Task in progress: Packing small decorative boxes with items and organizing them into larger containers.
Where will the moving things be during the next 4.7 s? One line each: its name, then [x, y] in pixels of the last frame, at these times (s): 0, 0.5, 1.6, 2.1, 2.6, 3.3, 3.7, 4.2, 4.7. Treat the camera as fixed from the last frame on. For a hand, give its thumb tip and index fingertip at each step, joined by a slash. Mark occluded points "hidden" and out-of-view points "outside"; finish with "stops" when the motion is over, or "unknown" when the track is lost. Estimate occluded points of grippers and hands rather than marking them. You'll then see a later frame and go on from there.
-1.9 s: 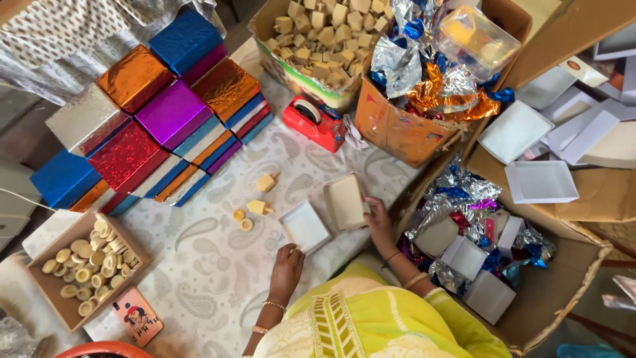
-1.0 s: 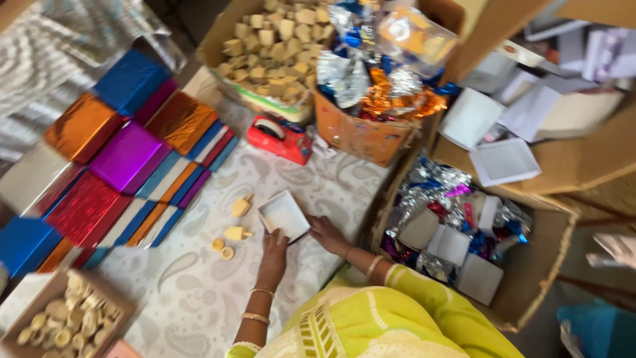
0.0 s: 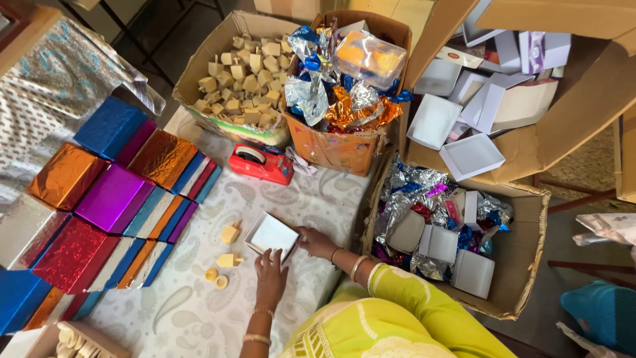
left hand: [286, 269]/[280, 252] [285, 325]/[273, 309] unknown
right hand: [296, 244]/[294, 229] [298, 245]/[299, 225] [303, 234]/[305, 223] [309, 212]/[310, 211] stops

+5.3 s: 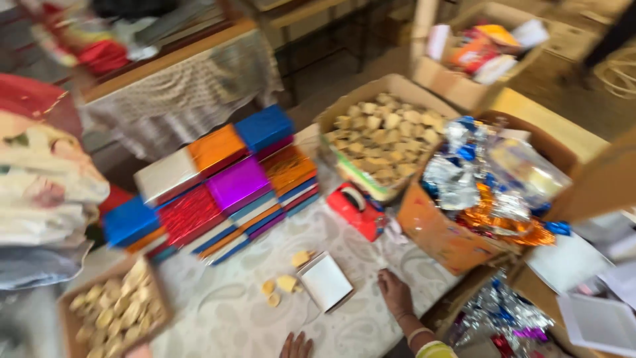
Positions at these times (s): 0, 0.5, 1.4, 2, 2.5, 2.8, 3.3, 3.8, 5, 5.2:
white box tray: [324, 281] [324, 281] [324, 281] [303, 281] [307, 285] [307, 288] [300, 285] stops
wooden spinning top: [287, 283] [287, 283] [287, 283] [282, 294] [292, 280] [298, 272] [292, 272] stops
wooden spinning top: [301, 259] [301, 259] [301, 259] [301, 259] [301, 259] [301, 259] [301, 259] [291, 244] [308, 295] [308, 295]
left hand: [318, 346]/[313, 325] outside/[279, 352] [285, 301]/[272, 279] [291, 302]/[287, 291] [295, 289]/[299, 275] [294, 286]/[304, 273] [301, 320]/[301, 311] [302, 336]/[302, 316] [287, 321]/[287, 307] [275, 306]/[269, 286]
right hand: [379, 278]/[380, 274] [380, 268]/[382, 266] [373, 272]/[374, 269] [324, 291]/[326, 274] [321, 294]/[320, 276] [321, 294]/[320, 276] [313, 263]/[312, 250] [288, 248]/[290, 238] [317, 285]/[313, 271] [332, 275]/[329, 269]

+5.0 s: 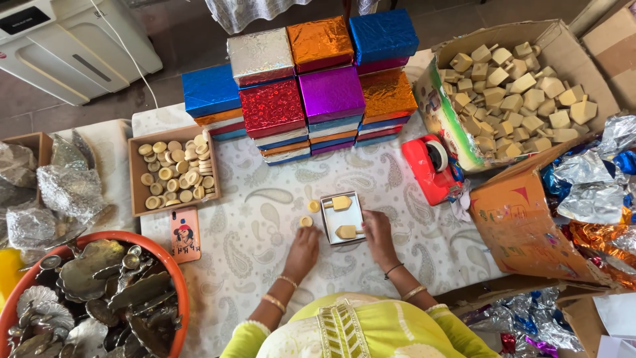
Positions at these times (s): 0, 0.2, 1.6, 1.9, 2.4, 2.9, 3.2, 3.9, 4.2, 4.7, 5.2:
white box tray: [343, 218] [343, 218] [343, 218] [343, 218] [343, 218] [343, 218] [341, 218] [346, 220] [345, 222] [351, 230] [346, 234]
wooden spinning top: [340, 203] [340, 203] [340, 203] [340, 203] [340, 203] [340, 203] [340, 203] [345, 204] [344, 206] [351, 214] [347, 218]
wooden spinning top: [347, 232] [347, 232] [347, 232] [347, 232] [347, 232] [347, 232] [347, 232] [350, 235] [348, 237] [351, 245] [344, 250]
round wooden disc: [314, 206] [315, 205] [332, 220] [332, 220] [332, 220] [332, 220] [332, 220] [337, 222] [335, 223] [341, 230] [336, 232]
round wooden disc: [306, 222] hidden [307, 225] [322, 218] [336, 217] [350, 216] [350, 216] [356, 218] [355, 221] [360, 229] [355, 234]
left hand: [315, 243]/[321, 231] [310, 224]/[312, 205] [306, 232]/[305, 220] [323, 227]/[319, 221] [353, 223]/[350, 221] [339, 218]/[340, 215] [332, 225]/[319, 224] [332, 227]/[327, 230] [330, 228]/[324, 231] [334, 235]/[328, 235] [327, 225]/[324, 216]
right hand: [359, 227]/[361, 212] [376, 225]/[376, 217] [369, 228]/[370, 222] [370, 228]/[370, 222] [370, 228]/[371, 221] [370, 228]/[371, 221] [369, 228]/[370, 222] [369, 223]/[365, 217] [366, 225]/[360, 220] [373, 212]/[367, 203] [369, 216]/[361, 210]

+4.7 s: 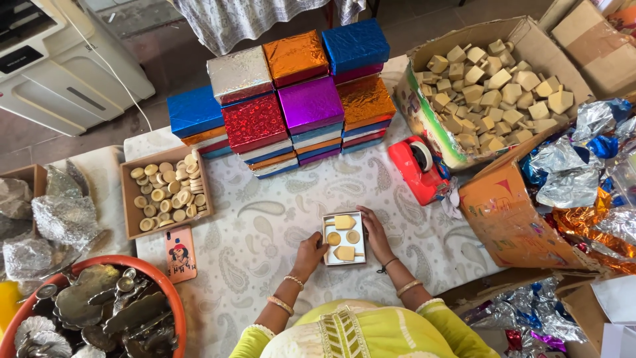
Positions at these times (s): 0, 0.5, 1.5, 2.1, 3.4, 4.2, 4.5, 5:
white box tray: [344, 239] [339, 243] [340, 249] [348, 249] [318, 227] hidden hidden hidden
cream floral box lid: hidden hidden hidden hidden [343, 230] [314, 221] [312, 221] [318, 224]
wooden spinning top: [343, 222] [339, 226] [341, 231] [349, 231] [314, 213] hidden hidden hidden
wooden spinning top: [345, 254] [338, 259] [337, 264] [344, 266] [319, 241] hidden hidden hidden
round wooden disc: [334, 239] [329, 242] [330, 246] [337, 247] [308, 230] hidden hidden hidden
round wooden disc: [353, 237] [348, 242] [349, 247] [356, 247] [324, 224] hidden hidden hidden
left hand: [328, 245]/[322, 245] [319, 235]/[316, 226] [321, 237]/[318, 225] [325, 237]/[323, 227] [306, 239]/[301, 228] [308, 239]/[297, 225] [308, 240]/[293, 221] [305, 237]/[293, 217]
right hand: [364, 218]/[358, 210] [360, 222]/[352, 217] [361, 224]/[341, 227] [372, 223]/[343, 227] [353, 214]/[343, 208] [323, 222]/[318, 203] [320, 226]/[313, 205] [315, 203]/[316, 192]

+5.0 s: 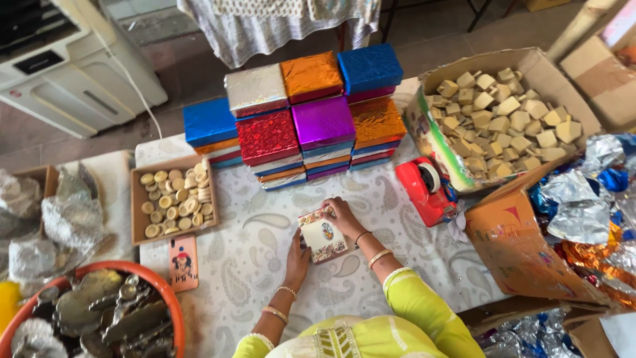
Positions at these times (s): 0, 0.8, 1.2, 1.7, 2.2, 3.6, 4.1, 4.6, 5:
cream floral box lid: [323, 236] [327, 238] [329, 236] [327, 236] [323, 253] stops
left hand: [309, 248]/[299, 227] [312, 249]/[306, 224] [328, 242]/[313, 217] [325, 240]/[311, 214] [302, 276]/[295, 253] [298, 309]/[295, 288] unknown
right hand: [321, 215]/[322, 204] [325, 218]/[331, 210] [331, 221]/[334, 208] [362, 277]/[363, 255] [399, 292]/[411, 272] [409, 292]/[427, 274] [413, 295]/[427, 279] [428, 328]/[426, 321] [412, 270]/[408, 266]

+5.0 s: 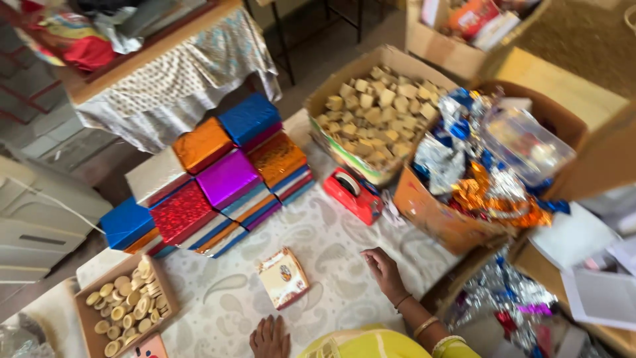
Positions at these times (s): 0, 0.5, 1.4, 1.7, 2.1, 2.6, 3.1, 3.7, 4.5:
blue foil-wrapped box: [249, 118] [249, 118] [294, 139] [373, 239] [475, 333] [459, 339] [475, 316] [457, 328] [447, 332]
left hand: [288, 330]/[277, 312] [292, 332]/[289, 320] [295, 341]/[286, 325] [289, 335]/[281, 320] [280, 331]/[273, 316] [279, 328]/[272, 313] [279, 330]/[271, 314] [276, 331]/[270, 315] [274, 333]/[267, 317]
right hand: [366, 257]/[362, 255] [331, 131]/[327, 129] [335, 139]/[333, 139] [407, 228]/[398, 225] [485, 341]/[481, 319] [469, 330]/[474, 316] [470, 321]/[485, 306] [465, 319]/[482, 317] [458, 301]/[470, 288]

